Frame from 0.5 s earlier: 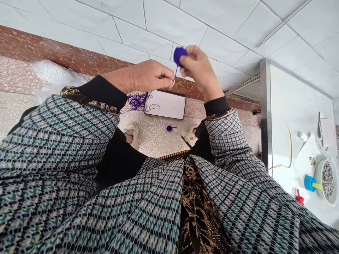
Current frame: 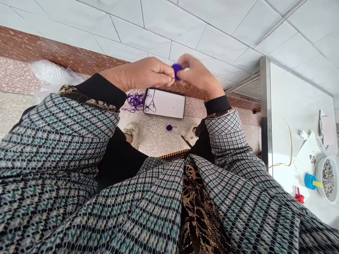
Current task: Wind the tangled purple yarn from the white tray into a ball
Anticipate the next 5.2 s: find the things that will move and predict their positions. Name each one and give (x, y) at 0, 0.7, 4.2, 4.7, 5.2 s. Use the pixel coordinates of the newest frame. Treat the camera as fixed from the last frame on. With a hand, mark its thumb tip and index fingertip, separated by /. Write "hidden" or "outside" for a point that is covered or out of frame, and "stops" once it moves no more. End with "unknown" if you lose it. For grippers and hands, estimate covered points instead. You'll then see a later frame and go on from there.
purple yarn ball: (177, 71) (181, 65) (246, 34) (289, 57) (191, 55)
left hand: (168, 81)/(163, 86) (179, 80)/(163, 84) (163, 72)/(155, 80) unknown
right hand: (175, 72)/(179, 64) (174, 69)/(176, 57) (246, 34)/(245, 37) (287, 61)/(297, 62) (189, 56)/(190, 51)

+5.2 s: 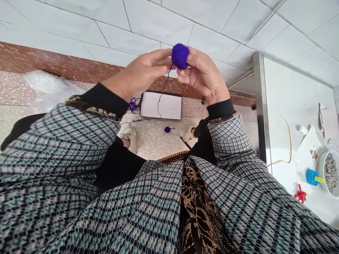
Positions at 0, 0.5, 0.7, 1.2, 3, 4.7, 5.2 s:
purple yarn ball: (180, 56) (171, 85) (174, 59) (182, 46) (171, 80) (278, 35) (181, 61)
left hand: (174, 68)/(181, 53) (164, 79)/(161, 85) (157, 74)/(153, 81) (161, 83)/(158, 89) (165, 87)/(157, 90) unknown
right hand: (177, 57)/(179, 51) (170, 88)/(170, 78) (168, 66)/(169, 59) (175, 52)/(178, 48) (170, 84)/(170, 71) (234, 56)/(227, 55) (175, 50)/(172, 53)

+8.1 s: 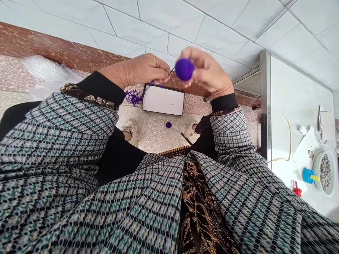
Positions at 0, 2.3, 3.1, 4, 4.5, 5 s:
purple yarn ball: (184, 69) (189, 45) (180, 55) (178, 66) (182, 69) (177, 99)
right hand: (181, 76)/(182, 62) (182, 43)/(188, 47) (175, 61)/(177, 52) (173, 70)/(175, 57) (179, 72)/(179, 57) (173, 92)/(180, 88)

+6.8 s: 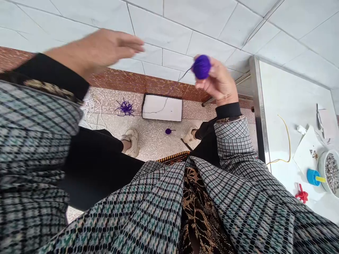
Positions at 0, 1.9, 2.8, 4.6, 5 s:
purple yarn ball: (202, 67) (169, 82) (168, 89) (227, 41) (186, 48)
loose tangled purple yarn: (126, 108) hidden (137, 114) (109, 122) (156, 111)
right hand: (202, 60)/(197, 56) (167, 87)/(164, 75) (167, 92)/(167, 84) (224, 47)/(225, 30) (184, 45)/(186, 50)

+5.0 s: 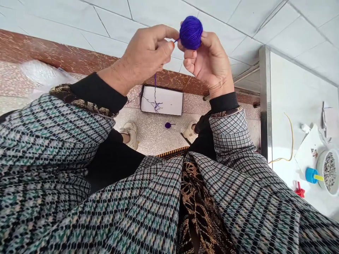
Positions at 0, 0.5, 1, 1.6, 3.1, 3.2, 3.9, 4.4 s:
purple yarn ball: (191, 32) (291, 32) (200, 43) (173, 36) (172, 95) (180, 75) (190, 54) (314, 27)
loose tangled purple yarn: (156, 104) (130, 110) (110, 115) (125, 111) (123, 113) (122, 113) (137, 107) hidden
right hand: (189, 28)/(191, 35) (293, 31)/(286, 35) (197, 42)/(202, 40) (170, 32)/(178, 39) (176, 99)/(168, 86) (179, 83)/(170, 65) (184, 62)/(175, 37) (229, 76)/(228, 71)

